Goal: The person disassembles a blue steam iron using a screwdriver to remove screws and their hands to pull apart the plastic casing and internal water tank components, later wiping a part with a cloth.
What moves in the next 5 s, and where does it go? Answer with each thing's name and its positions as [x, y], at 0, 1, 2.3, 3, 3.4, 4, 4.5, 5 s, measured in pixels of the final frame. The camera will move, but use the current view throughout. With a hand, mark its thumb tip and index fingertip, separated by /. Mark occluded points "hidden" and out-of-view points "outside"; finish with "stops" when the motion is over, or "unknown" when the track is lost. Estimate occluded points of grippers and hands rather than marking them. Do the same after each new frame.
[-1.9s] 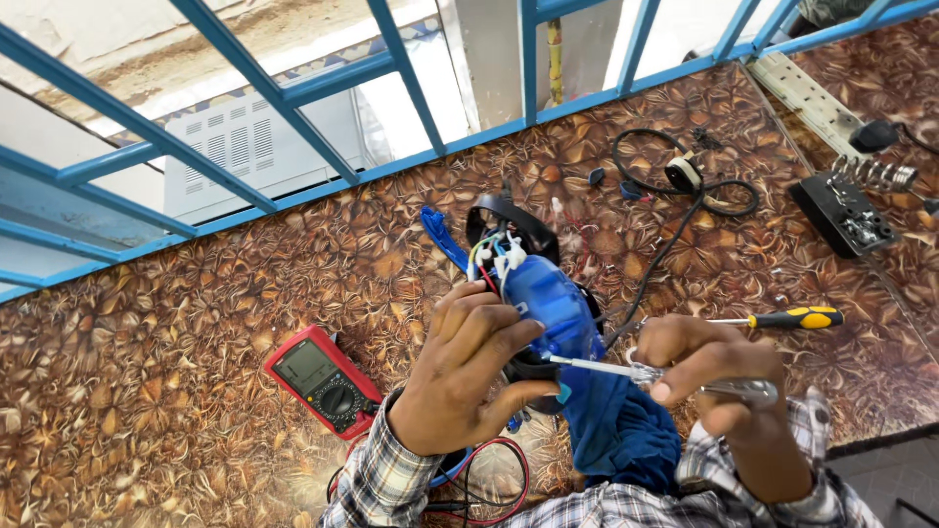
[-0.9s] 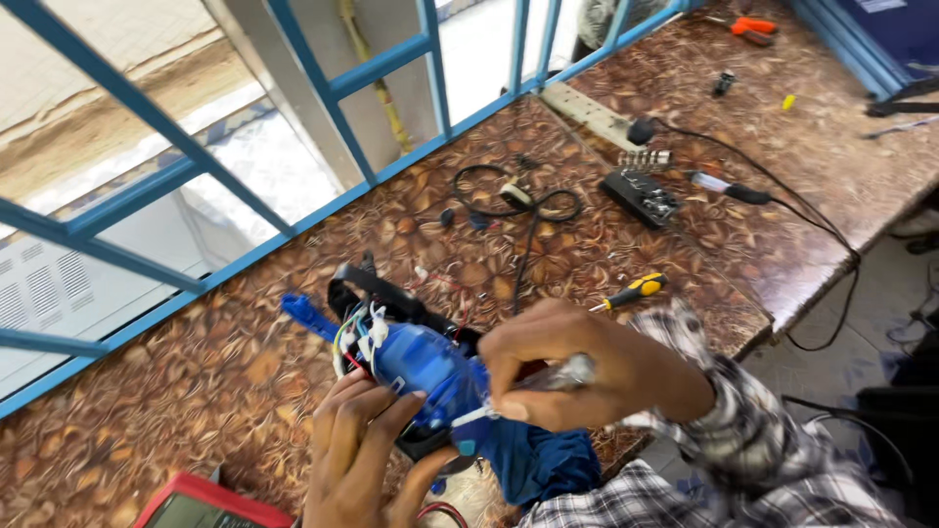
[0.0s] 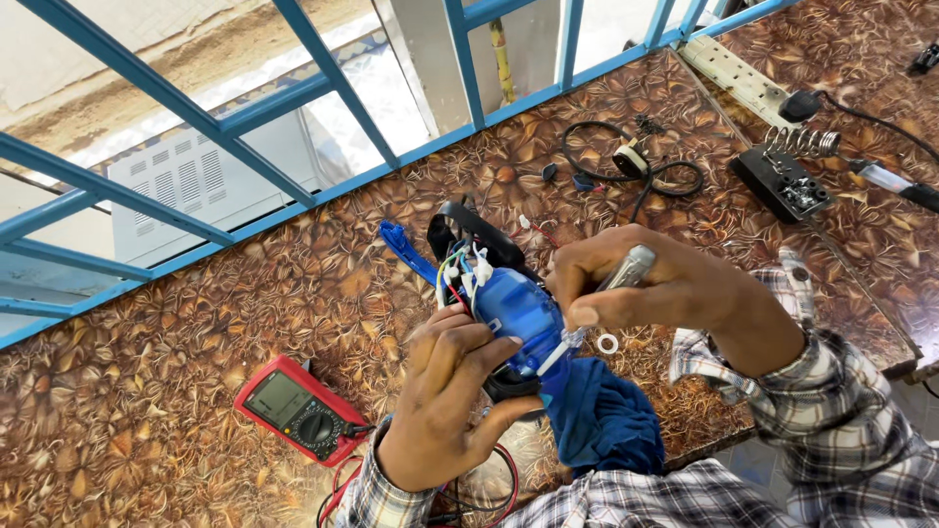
blue steam iron: [509, 311] [511, 313] [526, 307] [526, 299] [518, 300] [520, 299] stops
clear-handled tester screwdriver: [594, 311] [595, 350] [602, 297] [612, 286] [659, 352] [654, 414] [643, 426] [656, 375]
left hand: [541, 408]/[515, 346] [550, 425]/[528, 355] [555, 413]/[540, 370] [571, 396]/[545, 351] [560, 392]/[530, 353] [567, 388]/[534, 352] [571, 382]/[542, 345] [568, 379]/[545, 343]
right hand: [578, 315]/[572, 326] [576, 372]/[543, 354] [603, 290]/[599, 302] [617, 271]/[604, 283] [667, 351]/[662, 345] [654, 431]/[660, 413] [642, 448]/[651, 432] [667, 382]/[661, 376]

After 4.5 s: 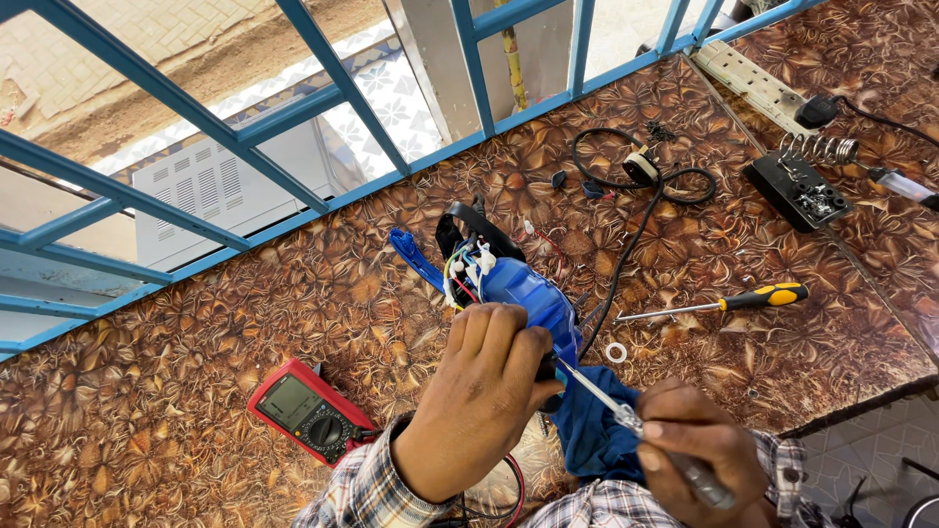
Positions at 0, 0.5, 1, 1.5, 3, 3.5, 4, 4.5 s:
blue steam iron: [519, 301] [524, 299] [529, 295] [533, 290] [478, 326] [479, 331] [481, 334] [473, 341]
clear-handled tester screwdriver: [643, 431] [656, 380] [664, 349] [654, 399] [653, 331] [640, 313] [596, 284] [528, 239]
left hand: [571, 386]/[541, 348] [567, 382]/[544, 346] [569, 381]/[549, 343] [574, 374]/[554, 333] [483, 398]/[455, 357] [476, 407]/[444, 367] [481, 411]/[448, 371] [479, 425]/[447, 393]
right hand: [641, 453]/[650, 437] [668, 386]/[661, 381] [665, 359]/[658, 354] [617, 405]/[623, 408] [664, 336]/[649, 327] [633, 324]/[624, 307] [572, 285]/[563, 275] [498, 247]/[496, 261]

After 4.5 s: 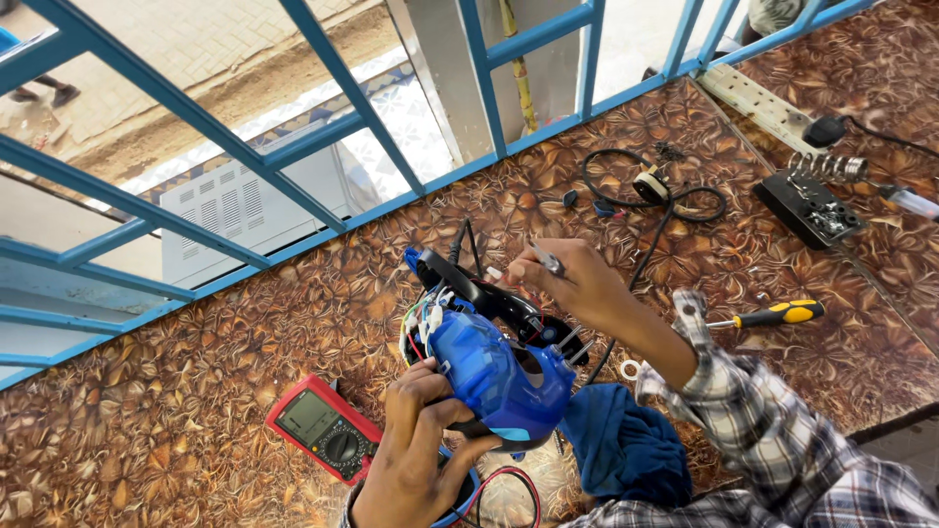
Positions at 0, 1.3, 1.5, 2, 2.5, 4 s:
blue steam iron: [491, 359] [451, 326] [451, 325] [449, 318] [446, 327] [508, 263]
clear-handled tester screwdriver: [543, 260] [522, 258] [538, 253] [588, 449] [565, 364] [611, 337]
dark blue cloth: [627, 444] [627, 444] [627, 444] [605, 422] [592, 398] [581, 397]
left hand: [498, 443]/[466, 410] [463, 392]/[422, 382] [461, 382]/[420, 372] [468, 367]/[428, 353] [479, 384]/[444, 375] [530, 317]/[515, 287]
right hand: [513, 268]/[511, 281] [504, 277]/[510, 276] [522, 271]/[515, 255] [605, 446]/[574, 407] [582, 366]/[542, 336] [584, 350]/[588, 339]

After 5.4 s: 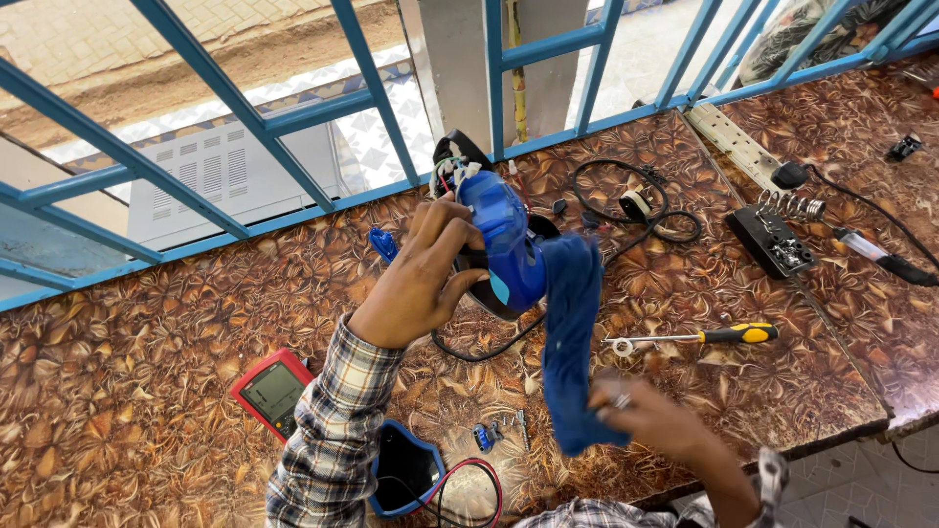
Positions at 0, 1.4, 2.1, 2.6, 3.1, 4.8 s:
blue steam iron: [496, 235] [541, 237] [553, 224] stops
clear-handled tester screwdriver: [613, 403] [584, 337] [609, 302] [617, 287] [633, 246] hidden
dark blue cloth: [572, 345] [574, 378] stops
left hand: [492, 272]/[479, 251] [535, 281]/[534, 263] [557, 257]/[559, 237] [554, 258]/[557, 235] [551, 269]/[558, 249] [561, 258]/[550, 239]
right hand: [605, 413]/[608, 385] [599, 356]/[583, 337] [605, 325]/[612, 293] [621, 304]/[620, 278] [635, 261]/[627, 250] [552, 244]/[578, 241]

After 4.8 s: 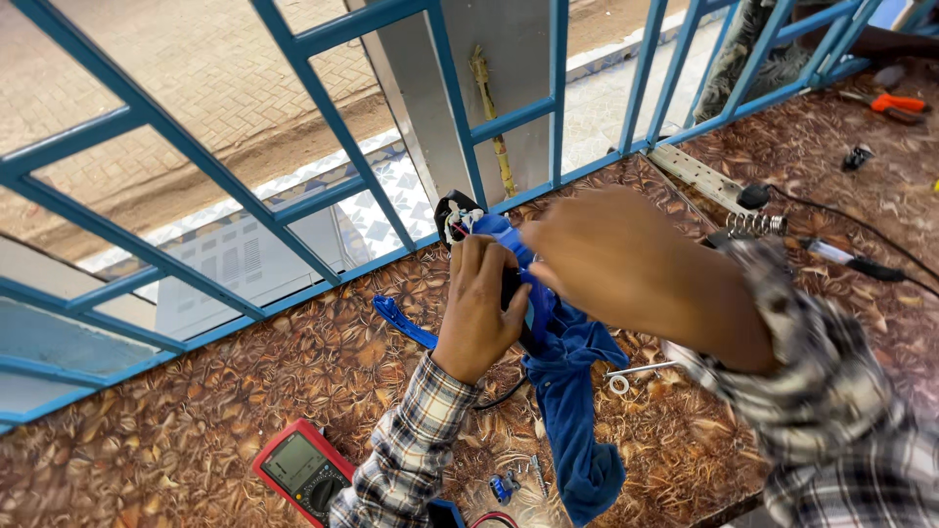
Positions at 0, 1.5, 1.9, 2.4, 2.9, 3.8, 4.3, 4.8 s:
clear-handled tester screwdriver: hidden [585, 261] [582, 254] hidden hidden [635, 269] [568, 313] [574, 298]
left hand: [528, 289]/[514, 273] [528, 283]/[513, 263] [533, 277]/[520, 258] [528, 268]/[528, 254] [527, 271]/[525, 253] [510, 270]/[503, 255] stops
right hand: [519, 278]/[543, 273] [584, 265]/[571, 253] [582, 263]/[570, 253] [542, 270]/[554, 265] [550, 268]/[556, 265] [651, 279]/[635, 264] [573, 319]/[561, 303] [582, 302]/[566, 291]

